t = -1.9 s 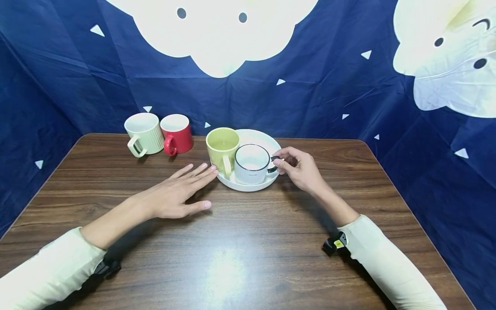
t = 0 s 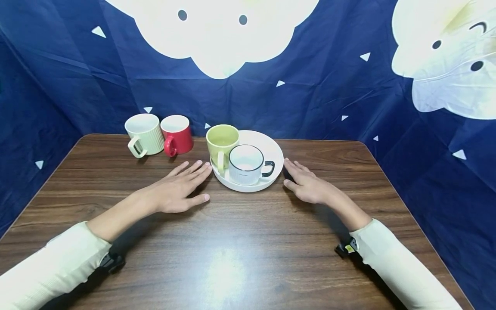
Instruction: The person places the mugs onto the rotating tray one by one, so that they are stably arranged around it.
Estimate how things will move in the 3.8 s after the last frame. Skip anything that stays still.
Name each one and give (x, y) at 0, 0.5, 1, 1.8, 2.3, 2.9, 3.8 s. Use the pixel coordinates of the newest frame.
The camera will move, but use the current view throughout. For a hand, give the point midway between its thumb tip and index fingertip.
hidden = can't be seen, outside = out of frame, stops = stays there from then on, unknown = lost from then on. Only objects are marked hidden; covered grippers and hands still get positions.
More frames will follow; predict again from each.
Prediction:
white mug with black rim and handle: (246, 164) (243, 164) (241, 163) (238, 162) (238, 162) (238, 162) (234, 160)
yellow-green mug: (222, 146) (222, 142) (223, 139) (225, 137) stops
left hand: (203, 183) (201, 176) (202, 173) (202, 167) (195, 170) (186, 172) (174, 170)
right hand: (278, 170) (279, 172) (277, 175) (276, 180) (280, 172) (280, 173) (278, 180)

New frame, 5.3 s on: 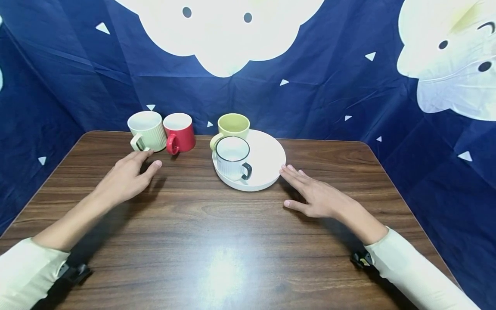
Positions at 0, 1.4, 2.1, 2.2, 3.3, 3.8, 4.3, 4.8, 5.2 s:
pale green ribbed mug: (147, 131) (147, 131) (147, 132) (147, 132) (145, 131) (141, 132) (140, 135) (141, 140) (139, 144)
left hand: (148, 155) (128, 141) (135, 140) (135, 139) (137, 137) (133, 139) (129, 143) (128, 149) (125, 156)

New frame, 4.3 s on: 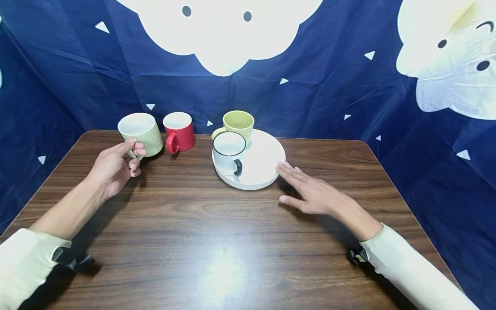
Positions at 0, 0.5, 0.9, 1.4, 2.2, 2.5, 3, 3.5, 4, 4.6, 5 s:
yellow-green mug: (239, 127) (239, 127) (240, 127) (242, 127) (246, 127) (249, 127) stops
pale green ribbed mug: (140, 134) (141, 139) (139, 143) (142, 147) (143, 155) (146, 158) (151, 160) (157, 161) (160, 162) (166, 163) (171, 164)
left hand: (129, 142) (128, 148) (125, 155) (126, 161) (126, 171) (129, 174) (133, 178) (137, 180) (141, 180) (148, 181) (152, 181)
right hand: (272, 184) (273, 181) (272, 184) (270, 186) (267, 190) (265, 191) unknown

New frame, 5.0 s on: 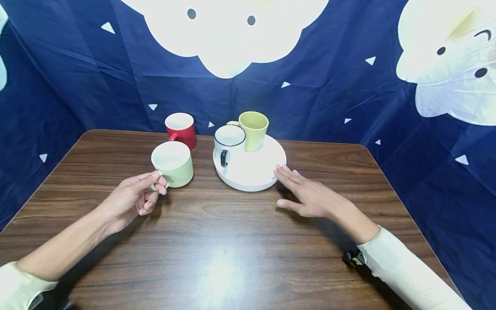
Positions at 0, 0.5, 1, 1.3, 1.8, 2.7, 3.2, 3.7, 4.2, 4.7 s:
white mug with black rim and handle: (230, 146) (230, 146) (231, 145) (232, 143) (232, 142) (235, 140) (236, 139) stops
yellow-green mug: (253, 130) (253, 130) (255, 130) (257, 131) (259, 132) (263, 133) (264, 134) stops
pale green ribbed mug: (173, 164) (177, 165) (179, 164) (181, 164) (182, 164) (185, 161) (184, 161) (187, 161) (188, 159) (189, 156)
left hand: (155, 181) (159, 182) (162, 181) (163, 181) (164, 181) (167, 179) (166, 179) (168, 179) (168, 177) (169, 173)
right hand: (270, 187) (271, 185) (271, 186) (269, 188) (266, 191) (261, 194) (259, 197) (256, 198) (254, 198) (251, 198)

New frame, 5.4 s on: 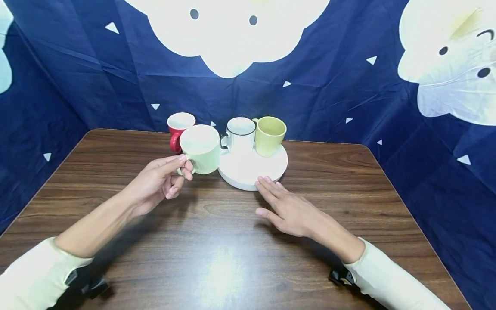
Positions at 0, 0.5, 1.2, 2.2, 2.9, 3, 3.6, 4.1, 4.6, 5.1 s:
pale green ribbed mug: (201, 149) (203, 148) (208, 149) (217, 146) (223, 145) (225, 146) (230, 150) stops
left hand: (183, 166) (186, 164) (190, 164) (201, 160) (207, 158) (208, 158) (217, 160) (221, 161) (224, 159) (226, 161)
right hand: (250, 196) (258, 189) unknown

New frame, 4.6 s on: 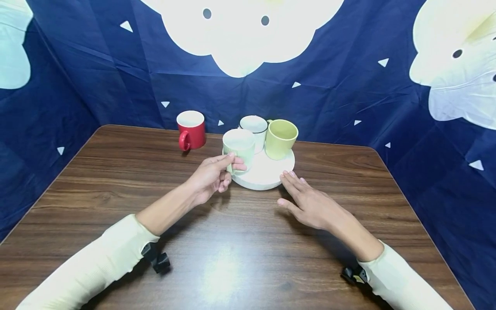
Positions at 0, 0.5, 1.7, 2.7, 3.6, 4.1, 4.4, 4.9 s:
left hand: (233, 158) (235, 160) (235, 164) (242, 166) (239, 161) (226, 156) (212, 154) (201, 152)

